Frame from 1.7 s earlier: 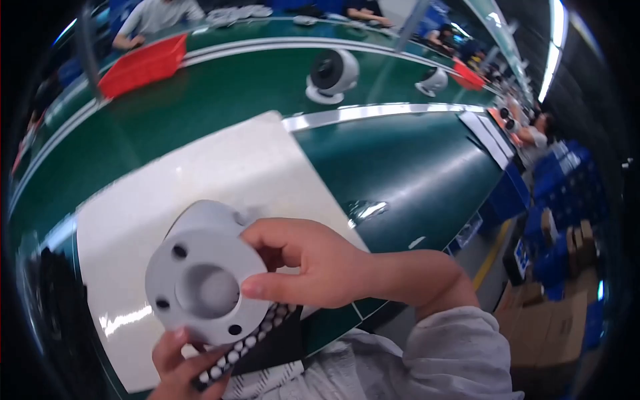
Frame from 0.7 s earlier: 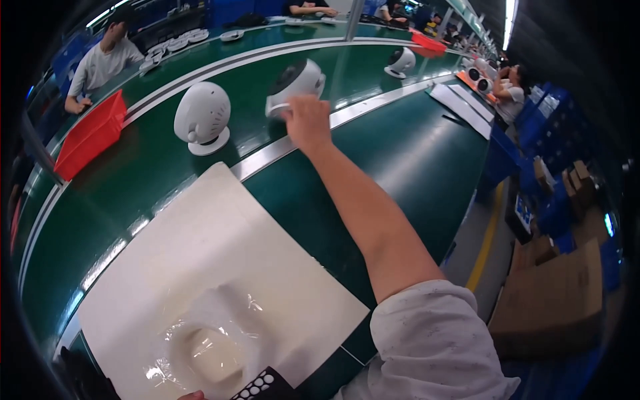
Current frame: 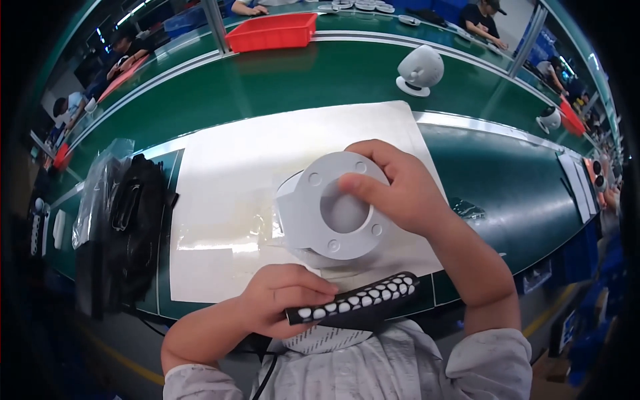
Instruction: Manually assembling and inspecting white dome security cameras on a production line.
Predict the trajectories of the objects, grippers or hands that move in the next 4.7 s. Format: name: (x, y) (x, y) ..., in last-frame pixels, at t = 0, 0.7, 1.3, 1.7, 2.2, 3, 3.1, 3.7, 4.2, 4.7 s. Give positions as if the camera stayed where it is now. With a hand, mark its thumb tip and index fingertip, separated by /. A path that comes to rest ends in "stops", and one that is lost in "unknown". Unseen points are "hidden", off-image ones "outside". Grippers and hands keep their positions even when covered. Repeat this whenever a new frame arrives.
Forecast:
black sheet of adhesive foot pads: (355, 303) (341, 286) (334, 282) (332, 284) (338, 283) (345, 284) (344, 283) (348, 283) (338, 282) (337, 281)
small black round foot pad: hidden hidden hidden hidden (352, 300) (371, 167) (355, 165) hidden hidden (364, 159)
small black round foot pad: hidden hidden hidden hidden hidden (366, 144) (368, 163) (341, 181) (337, 168) (337, 168)
small black round foot pad: hidden hidden hidden (428, 261) (368, 356) (397, 121) (382, 184) (334, 122) (350, 246) (349, 240)
left hand: (318, 313)/(326, 300) (311, 300)/(307, 283) (308, 290)/(294, 286) (312, 292)/(298, 291) (316, 292)/(303, 293) (314, 290)/(320, 280) (314, 291)/(319, 281) (315, 292)/(319, 278) (313, 286)/(315, 277) (314, 282)/(321, 265)
right hand: (345, 185)/(343, 159) (375, 282)/(387, 265) (391, 280)/(401, 280) (384, 270)/(399, 265) (366, 337)/(371, 347) (393, 170)/(372, 112) (385, 192)/(353, 172) (351, 179)/(332, 123) (350, 244)/(358, 239) (356, 285)/(352, 240)

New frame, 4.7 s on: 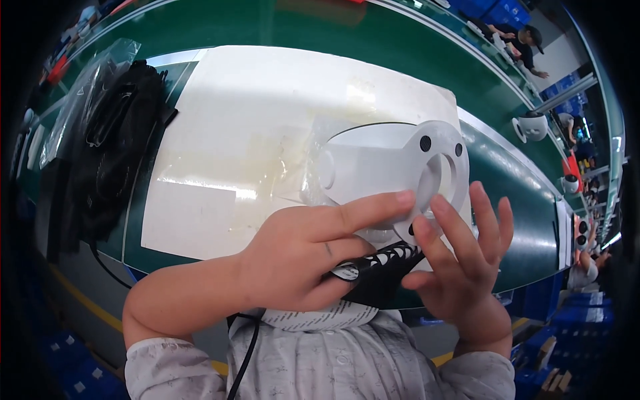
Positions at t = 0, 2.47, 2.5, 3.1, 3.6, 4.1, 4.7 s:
white dome camera: (392, 175) (520, 97) stops
black sheet of adhesive foot pads: (382, 270) (320, 216) (317, 211) (308, 180) (316, 182) (310, 178) (303, 179)
left hand: (351, 264)/(371, 249) (296, 214)/(293, 171) (290, 203)/(284, 160) (282, 158)/(285, 126) (289, 164)/(289, 132) (284, 158)/(282, 127) (279, 158)/(277, 129)
right hand: (407, 280)/(416, 230) (384, 152)/(383, 131) (381, 150)/(378, 130) (393, 150)/(390, 137) (395, 148)/(393, 138) unknown

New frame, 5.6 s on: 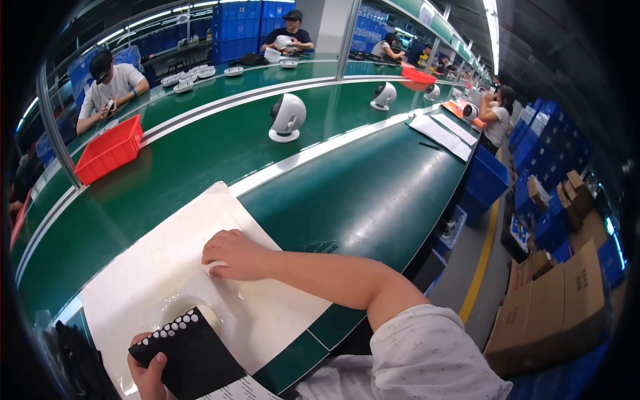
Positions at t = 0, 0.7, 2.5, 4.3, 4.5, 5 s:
black sheet of adhesive foot pads: (186, 353) (174, 345) (164, 335) hidden (157, 327) (155, 324)
left hand: (160, 356)/(148, 334) (150, 348)/(140, 327) (141, 336)/(133, 317) unknown

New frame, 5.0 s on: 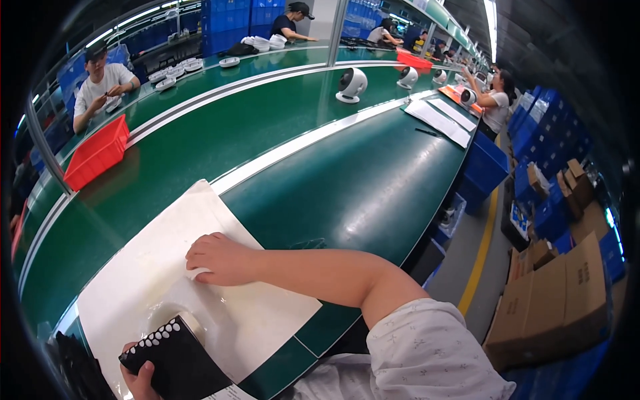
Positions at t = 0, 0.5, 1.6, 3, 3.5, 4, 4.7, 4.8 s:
left hand: (145, 364)/(133, 342) (146, 361)/(134, 339) (146, 357)/(135, 335) (147, 355)/(136, 334) stops

